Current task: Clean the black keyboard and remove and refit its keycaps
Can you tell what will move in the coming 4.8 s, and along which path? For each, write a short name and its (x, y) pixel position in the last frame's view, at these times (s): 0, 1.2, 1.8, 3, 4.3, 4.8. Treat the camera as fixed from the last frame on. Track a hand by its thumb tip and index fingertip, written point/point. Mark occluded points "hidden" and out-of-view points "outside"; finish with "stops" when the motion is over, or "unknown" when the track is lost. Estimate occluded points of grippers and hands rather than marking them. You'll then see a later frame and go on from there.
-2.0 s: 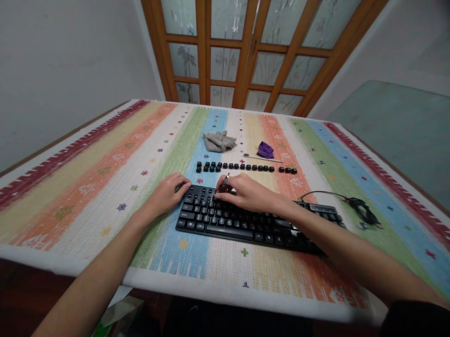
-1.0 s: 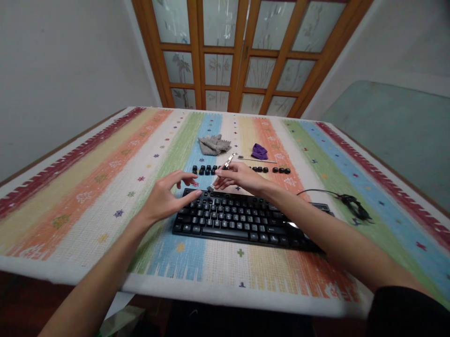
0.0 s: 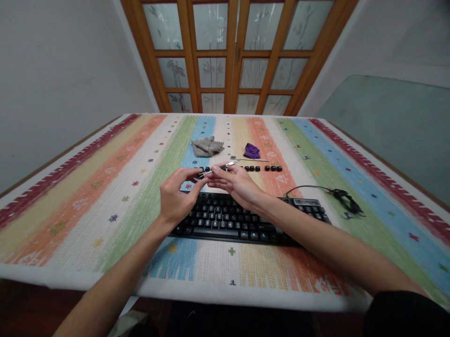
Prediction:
metal keycap puller: (221, 168) (238, 169) (238, 168) (245, 173) (259, 166) (260, 165)
black keycap: (195, 179) (210, 175) (212, 174) (201, 166) (209, 173) (210, 173)
left hand: (207, 179)/(203, 173) (220, 178)/(215, 172) (223, 180)/(216, 172) (207, 172)/(202, 166) (210, 178)/(213, 177) (212, 177)/(213, 177)
right hand: (210, 166)/(212, 171) (225, 166)/(223, 174) (225, 166)/(224, 173) (232, 183)/(234, 186) (248, 174)/(247, 177) (248, 174)/(247, 176)

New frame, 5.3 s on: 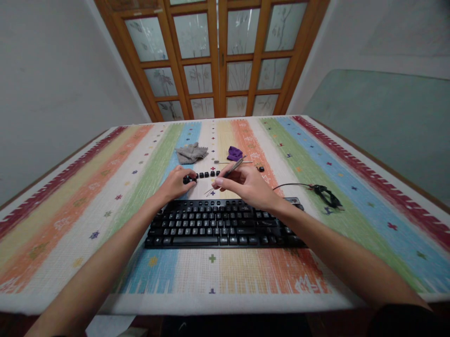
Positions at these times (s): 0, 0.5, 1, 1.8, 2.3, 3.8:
metal keycap puller: (227, 172) (227, 173) (226, 174) (225, 175) (222, 183) (195, 197)
left hand: (193, 183)/(196, 180) (191, 183)/(192, 179) (188, 183)/(190, 180) (188, 183)/(191, 179) (162, 176)/(163, 176) (167, 194)/(161, 208)
right hand: (214, 182)/(218, 183) (214, 182)/(218, 184) (213, 184)/(217, 185) (212, 186)/(216, 188) (209, 195)/(211, 194) (187, 210)/(186, 206)

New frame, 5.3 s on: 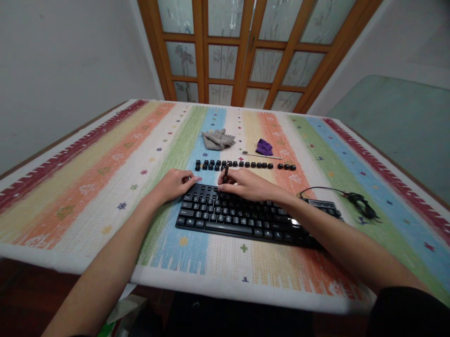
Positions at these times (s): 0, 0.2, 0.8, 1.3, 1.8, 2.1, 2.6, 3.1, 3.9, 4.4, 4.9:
metal keycap puller: (225, 176) (226, 172) (244, 162) (255, 162) (270, 159) (272, 159) (284, 153) (306, 144) (305, 147) (297, 152) (288, 157)
black keycap: (221, 196) (221, 193) (223, 179) (234, 172) (242, 171) (242, 173) (230, 165) stops
left hand: (199, 179)/(193, 187) (199, 179)/(192, 187) (221, 185)/(214, 175) (240, 177)/(235, 173) (251, 181)/(244, 175) (250, 182)/(240, 173) (236, 171)/(236, 165) (232, 166)/(233, 161) (230, 170)/(233, 171) stops
right hand: (220, 188)/(220, 188) (221, 182)/(221, 183) (232, 165)/(233, 171) (243, 161)/(244, 164) (257, 158)/(253, 161) (262, 158)/(258, 161) (276, 151)/(272, 155) (299, 142)/(290, 147) (295, 148)/(284, 155) (288, 155)/(276, 160) (276, 163)/(269, 168)

